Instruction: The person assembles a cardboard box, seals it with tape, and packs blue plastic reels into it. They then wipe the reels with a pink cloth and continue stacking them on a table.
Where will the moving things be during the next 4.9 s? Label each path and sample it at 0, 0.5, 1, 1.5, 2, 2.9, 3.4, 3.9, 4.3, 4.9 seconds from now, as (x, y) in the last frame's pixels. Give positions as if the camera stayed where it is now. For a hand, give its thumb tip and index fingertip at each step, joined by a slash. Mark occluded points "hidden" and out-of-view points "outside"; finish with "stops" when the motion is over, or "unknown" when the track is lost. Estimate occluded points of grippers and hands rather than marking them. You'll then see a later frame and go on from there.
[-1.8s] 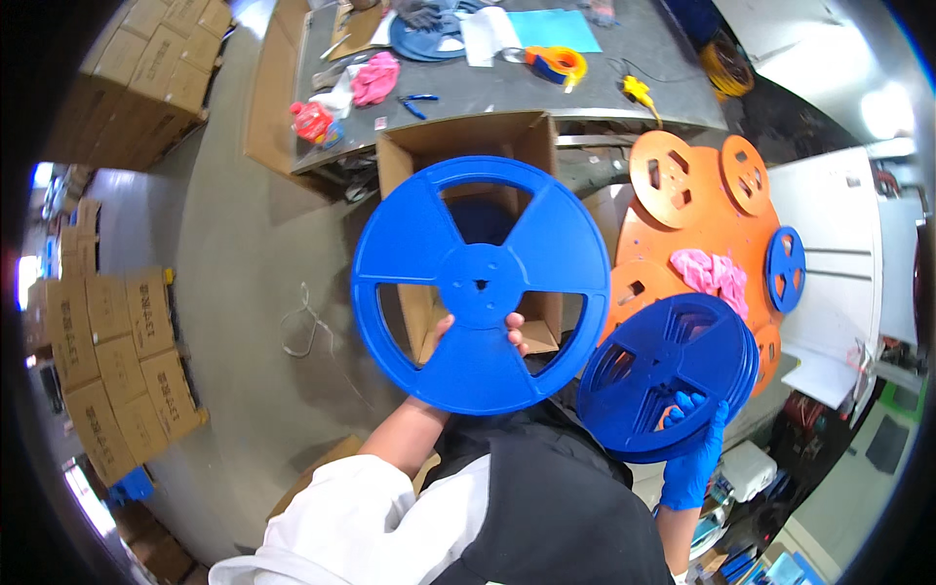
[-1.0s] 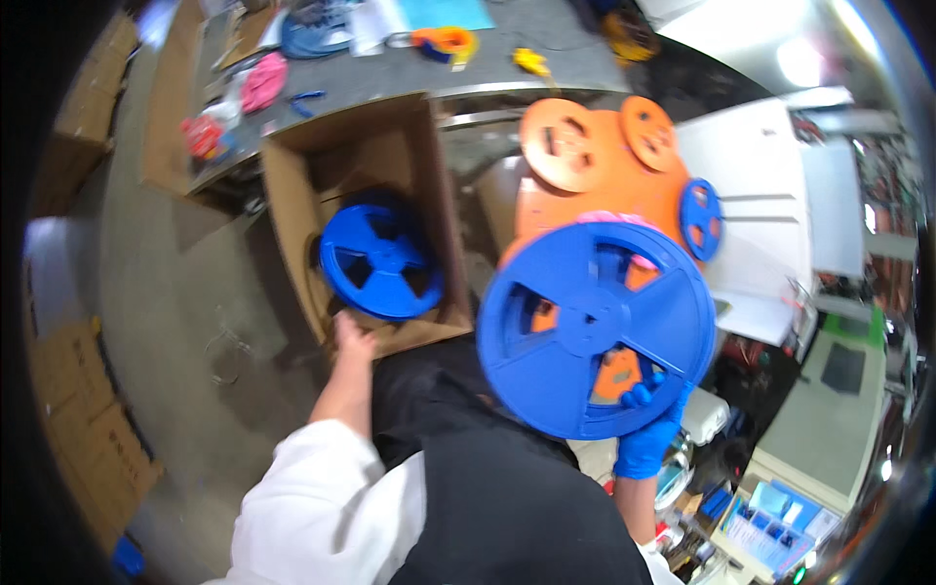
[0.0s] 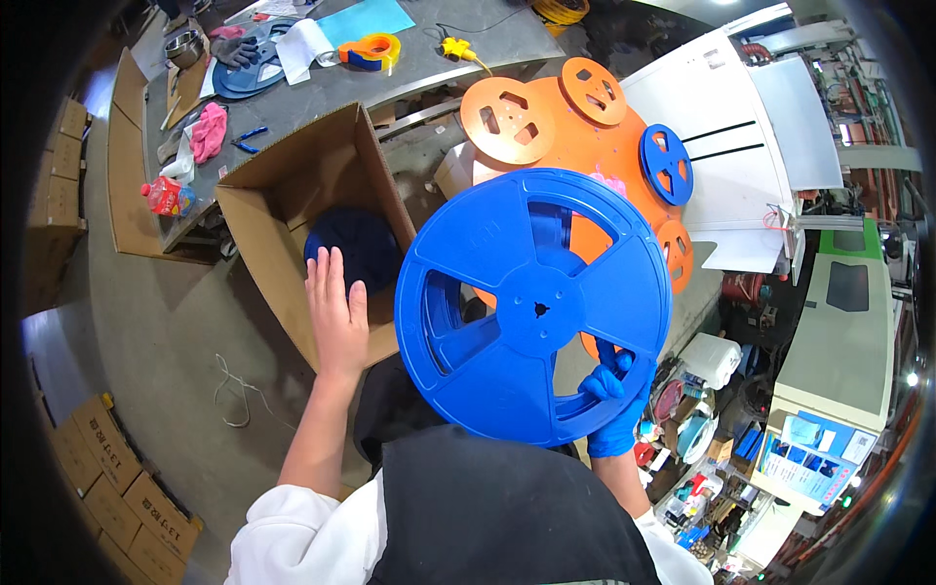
blue plastic reel: (537, 307) (396, 270) (330, 293) (333, 308) (348, 252) (348, 252) hidden hidden hidden hidden
blue plastic reel: hidden (537, 289) (545, 303) (542, 316) (545, 292) (527, 291) (371, 260) (338, 274) (338, 277) (350, 243)
blue plastic reel: hidden hidden hidden hidden hidden hidden (545, 278) (547, 295) (565, 289) (551, 286)
left hand: (364, 284)/(341, 250) (425, 318)/(421, 265) (325, 330)/(385, 291) (330, 309)/(360, 290) (317, 302)/(319, 298) (420, 306)/(396, 260) (389, 313)/(408, 271) (329, 314)/(386, 283) (322, 312)/(374, 287) (304, 323)/(311, 321)
right hand: (656, 359)/(628, 359) (623, 338)/(580, 328) (641, 332)/(608, 323) (633, 333)/(602, 327) (660, 350)/(629, 350) (643, 348)/(613, 355) (614, 336)/(569, 316) (644, 321)/(612, 314) (651, 336)/(628, 329) (659, 345)/(634, 365)

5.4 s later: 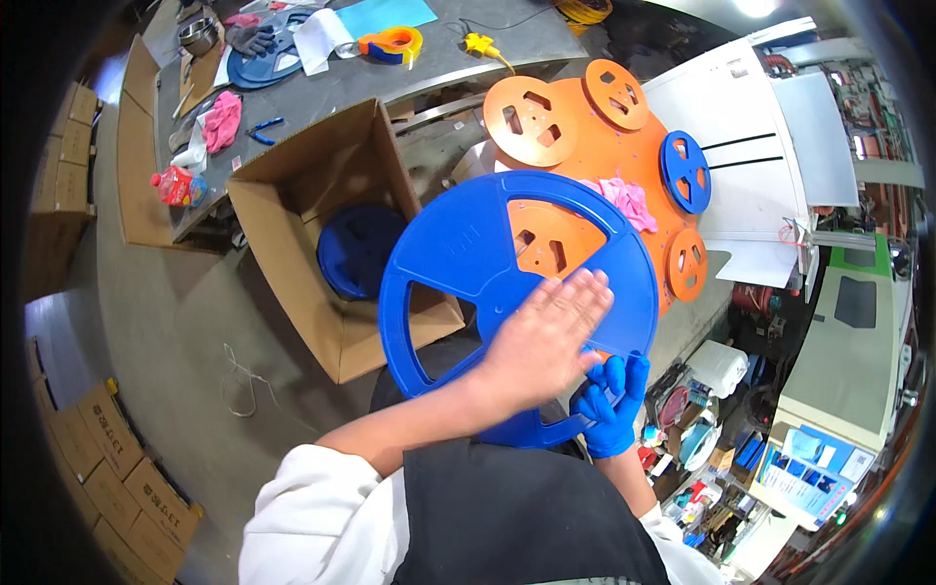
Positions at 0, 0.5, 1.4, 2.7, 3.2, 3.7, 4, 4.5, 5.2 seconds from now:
blue plastic reel: (516, 306) (552, 289) (417, 291) hidden hidden hidden hidden hidden hidden
stack of blue plastic reels: hidden hidden hidden (362, 251) (374, 249) (387, 247) (370, 249) (372, 250) (397, 253)
left hand: (587, 347)/(594, 279) (437, 300)/(406, 247) (380, 326)/(454, 287) (350, 367)/(319, 358) (359, 370)/(326, 364) (360, 305)/(341, 293) (377, 252)/(359, 249) (386, 274)/(357, 249) (404, 278)/(380, 257)
right hand: (642, 356)/(618, 386) (661, 350)/(624, 366) (530, 383)/(541, 330) (353, 289)/(359, 271) (328, 259)/(325, 249) (392, 283)/(382, 274) (392, 289)/(380, 282) (383, 255)/(390, 251) (423, 261)/(438, 243)

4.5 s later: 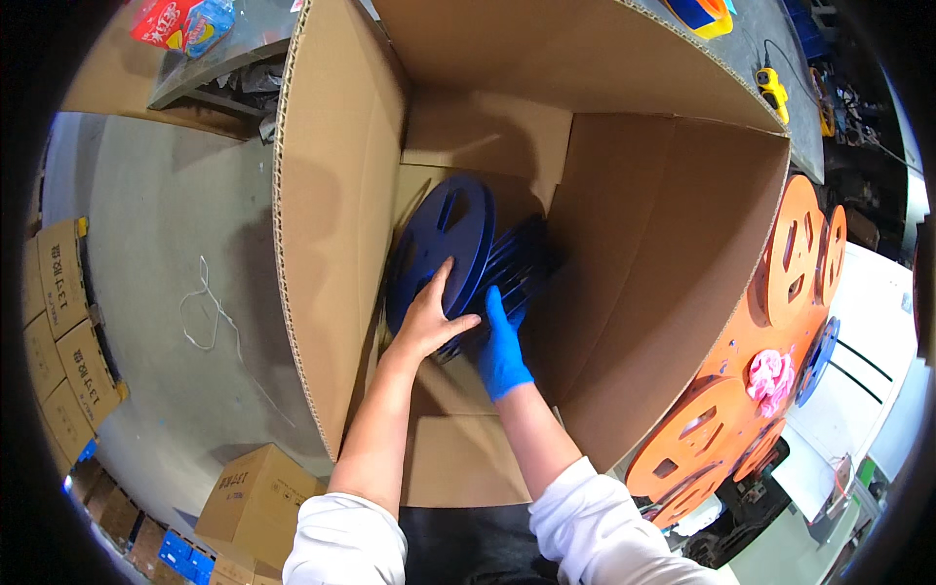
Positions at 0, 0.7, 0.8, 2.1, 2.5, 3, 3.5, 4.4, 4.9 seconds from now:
stack of blue plastic reels: (468, 266) (502, 289) (502, 290) (509, 276) (506, 253) (548, 284) (548, 284) (548, 284) (529, 265)
open cardboard box: (505, 249) (505, 249) (505, 249) (505, 249) (505, 249) (505, 249) (515, 292) (514, 241) (514, 241)
left hand: (477, 324)/(446, 255) (497, 339)/(474, 285) (498, 339)/(473, 286) (519, 304)/(474, 260) (517, 302)/(490, 253) (402, 273)/(380, 220) (309, 412)/(281, 381) (498, 374)/(490, 320) (530, 318)/(490, 275)
right hand: (487, 294)/(493, 281) (540, 332)/(568, 308) (539, 333)/(571, 310) (530, 304)/(561, 270) (533, 292)/(562, 262) (664, 249)/(712, 219) (664, 377)/(666, 359) (565, 398)/(588, 352) (548, 299)/(567, 286)

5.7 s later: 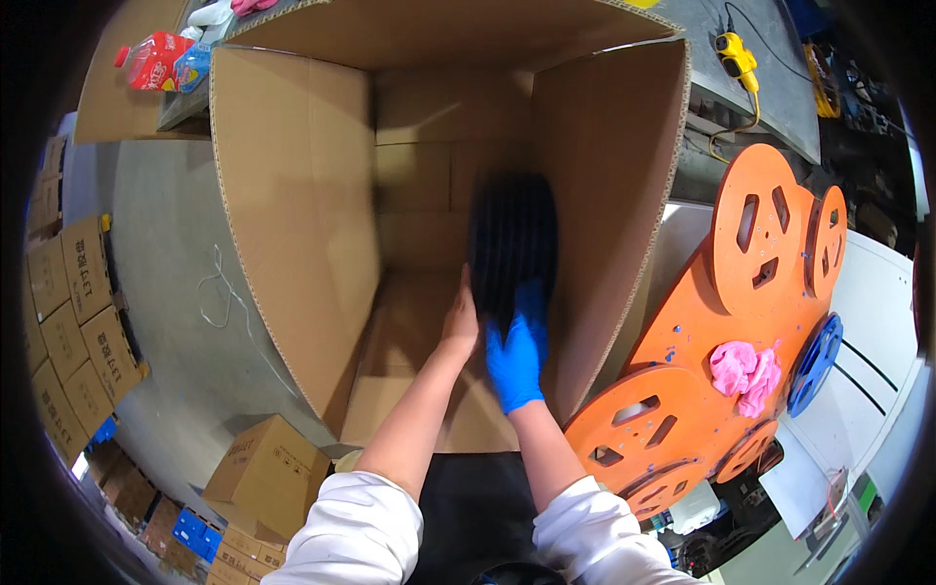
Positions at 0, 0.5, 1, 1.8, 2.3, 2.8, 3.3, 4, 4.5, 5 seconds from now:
stack of blue plastic reels: (513, 246) (502, 250) (509, 250) hidden hidden (523, 267) stops
pair of blue plastic reels: (815, 364) (815, 364) (815, 364) (816, 372) (826, 378) (779, 466) (647, 547) outside (556, 566) outside
left hand: (477, 309)/(462, 263) (473, 298)/(435, 251) (474, 314)/(463, 279) (411, 275)/(404, 251) (397, 280)/(385, 253) (436, 386)/(423, 329) (294, 465)/(240, 408) outside (277, 541)/(222, 493) outside/(481, 551)
right hand: (495, 319)/(520, 285) (602, 369)/(630, 337) (615, 388)/(640, 356) (769, 400)/(792, 406) (794, 403)/(794, 400) (759, 521)/(758, 516) (677, 562)/(666, 562) outside (633, 575)/(616, 582) outside

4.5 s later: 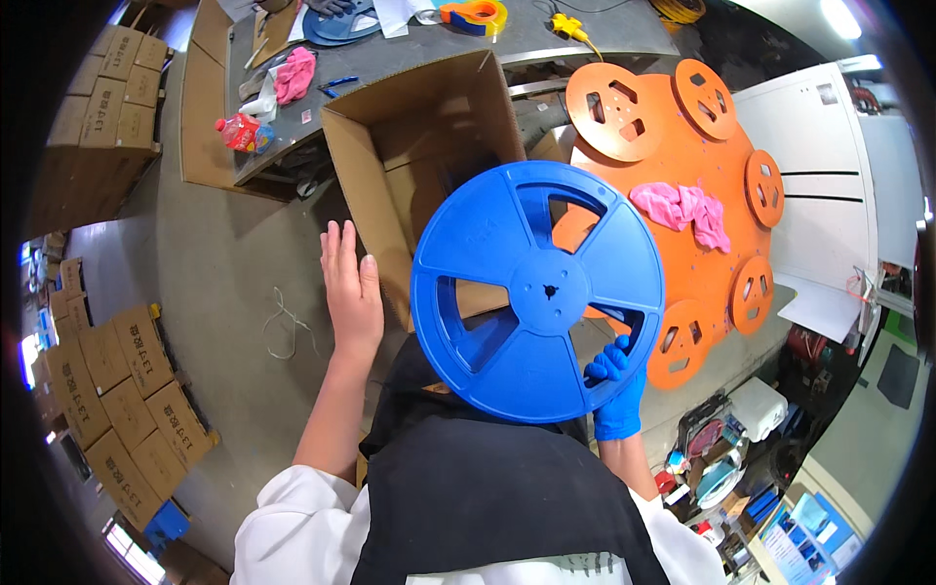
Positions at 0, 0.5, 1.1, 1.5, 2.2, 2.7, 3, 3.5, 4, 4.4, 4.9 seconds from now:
pair of blue plastic reels: (543, 291) (445, 251) (357, 273) (297, 267) (469, 286) (515, 312) (511, 324) (516, 323) (495, 294) (377, 282) (461, 247)
blue plastic reel: hidden (572, 261) (614, 283) (604, 275) (495, 272) (510, 298) (505, 311) (515, 317) (491, 283) (553, 247) (458, 240)
left hand: (373, 258)/(355, 223) (489, 294)/(473, 242) (343, 336)/(421, 279) (286, 329)/(342, 261) (396, 316)/(491, 277) (491, 377)/(554, 334) (489, 377)/(536, 348) (492, 373)/(517, 360) (453, 313)/(522, 311) (399, 282)/(424, 267) (469, 285)/(513, 255)
right hand: (642, 341)/(624, 340) (635, 347)/(597, 322) (697, 344)/(668, 327) (683, 357)/(674, 348) (627, 326)/(603, 316) (536, 295)/(591, 224) (441, 423)/(437, 326) (500, 414)/(507, 341) (603, 351)/(620, 320) (654, 333)/(643, 312) (375, 440)/(361, 373)

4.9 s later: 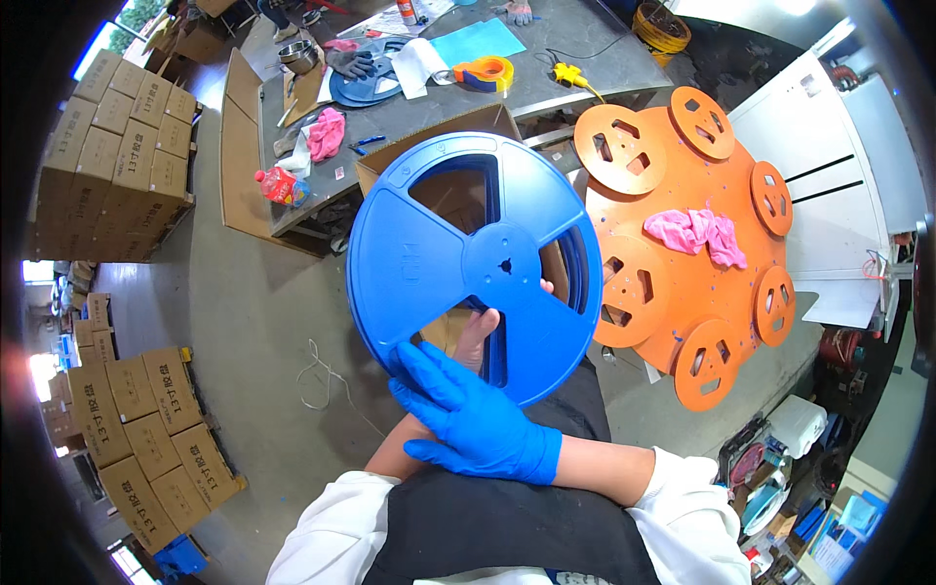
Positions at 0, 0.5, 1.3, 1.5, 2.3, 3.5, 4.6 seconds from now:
pair of blue plastic reels: (486, 272) (457, 277) (498, 280) (503, 278) (473, 265) (491, 278) hidden
blue plastic reel: (483, 268) (455, 276) hidden hidden hidden hidden hidden
left hand: (495, 304)/(534, 280) (440, 318)/(500, 294) (497, 309)/(467, 261) (500, 304)/(472, 264) (456, 267)/(468, 276) (480, 341)/(475, 325) (775, 435)/(773, 428)
right hand: (410, 452)/(398, 386) (523, 387)/(508, 362) (632, 300)/(657, 287) (617, 291)/(646, 276) (613, 296)/(643, 279) (608, 322)/(634, 297) (618, 516)/(604, 512)

